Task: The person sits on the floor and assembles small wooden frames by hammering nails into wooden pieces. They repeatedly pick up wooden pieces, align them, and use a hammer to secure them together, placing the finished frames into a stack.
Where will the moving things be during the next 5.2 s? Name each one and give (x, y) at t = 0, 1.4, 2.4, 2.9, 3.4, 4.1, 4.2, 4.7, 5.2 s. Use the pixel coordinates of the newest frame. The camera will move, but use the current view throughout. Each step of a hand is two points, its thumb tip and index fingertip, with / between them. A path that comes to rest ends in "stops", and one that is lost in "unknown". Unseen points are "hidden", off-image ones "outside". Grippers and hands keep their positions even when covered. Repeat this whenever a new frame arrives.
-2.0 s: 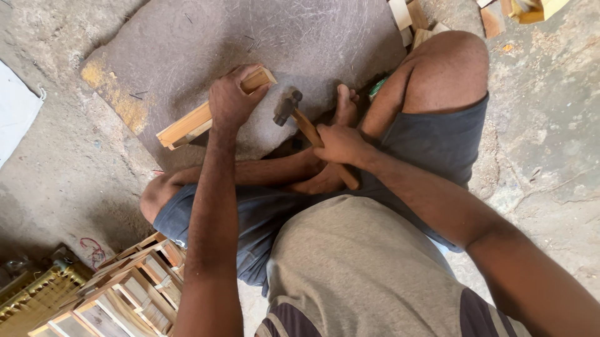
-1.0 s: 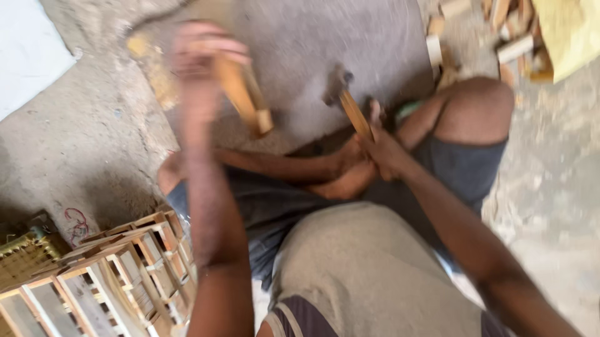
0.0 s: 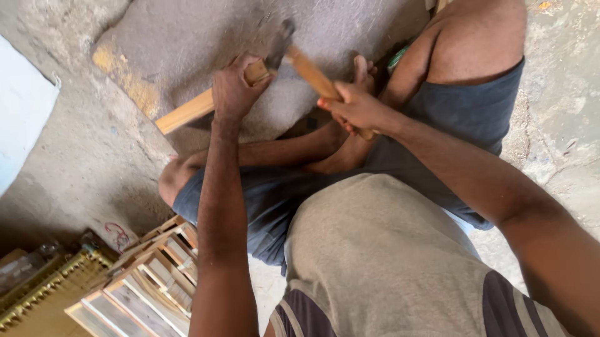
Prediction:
hammer with wooden handle: (319, 82) (305, 83) (332, 94) stops
narrow rectangular wooden frame: (211, 100) (208, 107) (227, 140) outside outside stops
left hand: (272, 78)/(258, 60) (272, 80)/(235, 27) (209, 164)/(179, 129) outside (262, 264)/(250, 234) outside/(452, 323) outside/(462, 324) outside/(473, 310) outside/(449, 325)
right hand: (321, 100)/(329, 102) (324, 96)/(328, 80) (293, 163)/(281, 133) (300, 182)/(295, 163) (328, 181)/(327, 173) (323, 179)/(327, 168) (322, 180)/(327, 168) (312, 176)/(316, 167) (314, 195)/(322, 181)

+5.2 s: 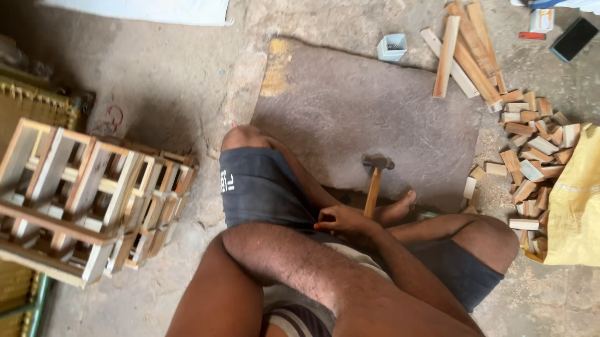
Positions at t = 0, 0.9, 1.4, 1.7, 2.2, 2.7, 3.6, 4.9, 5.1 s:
left hand: outside outside outside outside outside outside outside (414, 314)/(424, 313) (410, 302)/(418, 302)
right hand: (314, 230)/(321, 228) (315, 221)/(323, 220) (320, 220)/(327, 219) (320, 219)/(327, 219) (317, 222)/(323, 222) (317, 216)/(322, 216) (318, 216)/(322, 218) (313, 213)/(316, 216) (313, 212)/(318, 215)

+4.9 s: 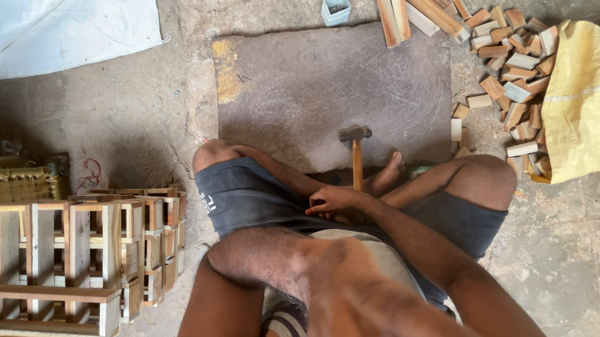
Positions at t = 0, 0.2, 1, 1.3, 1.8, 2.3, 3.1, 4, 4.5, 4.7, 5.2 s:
hammer with wooden handle: (357, 164) (357, 164) (357, 164) (357, 164) (357, 164) (357, 164) (357, 164) (357, 164) (357, 164) (357, 164) (349, 131)
pale wooden slat with reddish streak: (389, 22) (389, 22) (389, 22) outside outside (282, 82) (263, 62) (247, 26) (294, 52) (310, 59) (284, 59)
small wooden block: hidden hidden hidden hidden hidden (490, 76) (369, 86) (315, 106) (315, 102) (316, 103) (311, 104)
left hand: (407, 295)/(416, 291) (398, 285)/(406, 282) (300, 101)/(296, 88) (309, 99)/(307, 89) (375, 119)/(377, 83) (230, 67)/(250, 70) (234, 65)/(245, 54) (305, 87)/(299, 66) (311, 108)/(311, 89) (311, 108)/(311, 90) (309, 107)/(307, 93)
right hand: (309, 213)/(314, 213) (309, 211)/(316, 212) (367, 82)/(377, 76) (394, 25)/(406, 14) (404, 99)/(409, 81) (491, 86)/(498, 82) (379, 85)/(365, 75) (315, 113)/(314, 94) (312, 110)/(313, 91) (311, 110)/(312, 91) (349, 155)/(359, 147)

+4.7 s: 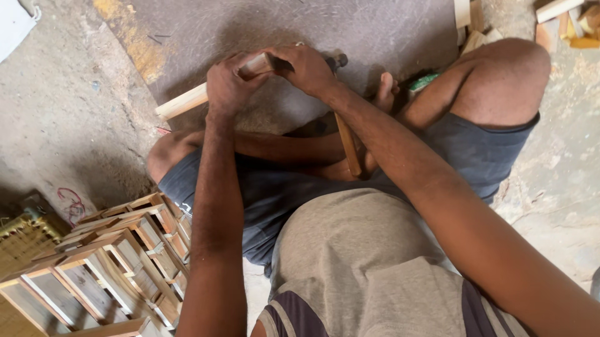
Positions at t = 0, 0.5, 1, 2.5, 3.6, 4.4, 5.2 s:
hammer with wooden handle: (343, 126) (328, 88) (325, 66) (339, 139) (339, 139) (410, 155) (332, 74)
pale wooden slat with reddish streak: (216, 89) (207, 93) (204, 98) (207, 75) (224, 89) (220, 91) (223, 86)
small wooden block: (274, 64) (272, 66) (274, 64) (173, 91) (164, 117) (166, 114) (176, 105)
small wooden block: hidden hidden hidden (300, 61) (287, 73) (282, 75) (286, 73)
left hand: (270, 75)/(260, 50) (267, 75)/(257, 55) (263, 72)/(251, 53) (244, 56)/(236, 33) (286, 79)/(279, 53) (287, 78)/(260, 22) (291, 78)/(260, 24)
right hand: (272, 73)/(263, 48) (337, 121)/(346, 103) (341, 105)/(349, 94) (304, 74)/(299, 45) (286, 81)/(281, 56) (348, 141)/(349, 137) (345, 112)/(356, 103)

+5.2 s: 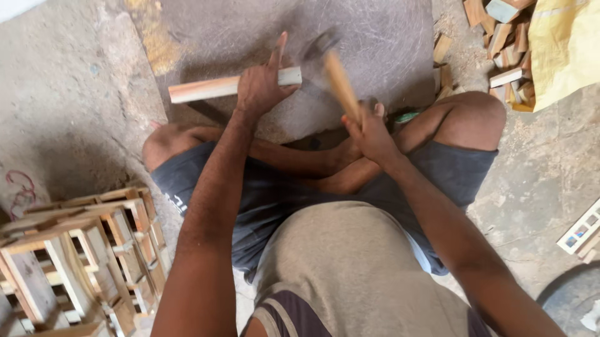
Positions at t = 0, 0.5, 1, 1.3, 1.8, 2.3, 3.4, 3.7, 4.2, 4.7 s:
hammer with wooden handle: (342, 86) (337, 130) (337, 130) (337, 130) (337, 130) (338, 139) (450, 121) (367, 68) (359, 105) (361, 95)
pale wooden slat with reddish streak: (234, 85) (253, 59) (263, 76) (263, 76) (263, 76) (244, 84) (241, 79) (241, 85) (234, 76) (235, 81)
pale wooden slat: hidden outside outside outside (272, 87) (257, 72) (249, 65) (247, 75) (240, 64) (247, 70)
small wooden block: (175, 99) (318, 55) (320, 57) (320, 57) (320, 57) (306, 63) hidden hidden hidden hidden
small wooden block: (297, 81) (185, 50) (206, 93) (199, 88) (199, 88) (180, 95) (173, 85) (178, 96) hidden hidden
left hand: (299, 88)/(282, 34) (203, 64)/(183, 50) (195, 95)/(196, 74) (171, 62)/(159, 39) (216, 28)/outside (308, 69)/(287, 55) (304, 70)/(294, 16) (310, 66)/(302, 14) (167, 59)/(167, 43) (306, 69)/(300, 47)
right hand: (347, 122)/(356, 116) (358, 83)/(374, 62) outside (428, 51)/(415, 75) (326, 128)/(313, 139) (342, 116)/(342, 101) (376, 128)/(384, 101) (365, 102)/(366, 100) (354, 120)/(359, 125) (359, 112)/(362, 119)

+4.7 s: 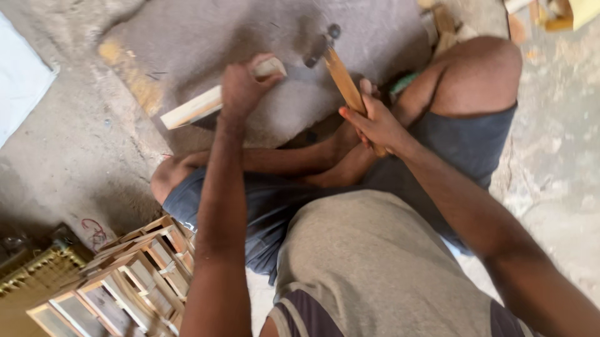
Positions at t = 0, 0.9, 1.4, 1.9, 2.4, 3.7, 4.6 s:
hammer with wooden handle: (347, 86) (354, 102) (330, 65) (357, 127) stops
pale wooden slat with reddish streak: (223, 103) (233, 100) (232, 102) (226, 95) (289, 116) (141, 312) outside
pale wooden slat: (222, 95) (232, 93) (229, 94) (223, 85) (315, 113) (128, 300) outside
left hand: (285, 74)/(275, 54) (284, 77)/(276, 59) (287, 77)/(258, 28) (285, 72)/(284, 57) (248, 82)/(260, 45) (121, 333)/(135, 334) (264, 161)/(257, 148)
right hand: (342, 107)/(350, 111) (333, 112)/(339, 99) (340, 102)/(351, 87) (536, 14)/outside (326, 159)/(321, 115) (331, 168)/(326, 151) (350, 199)/(336, 193)

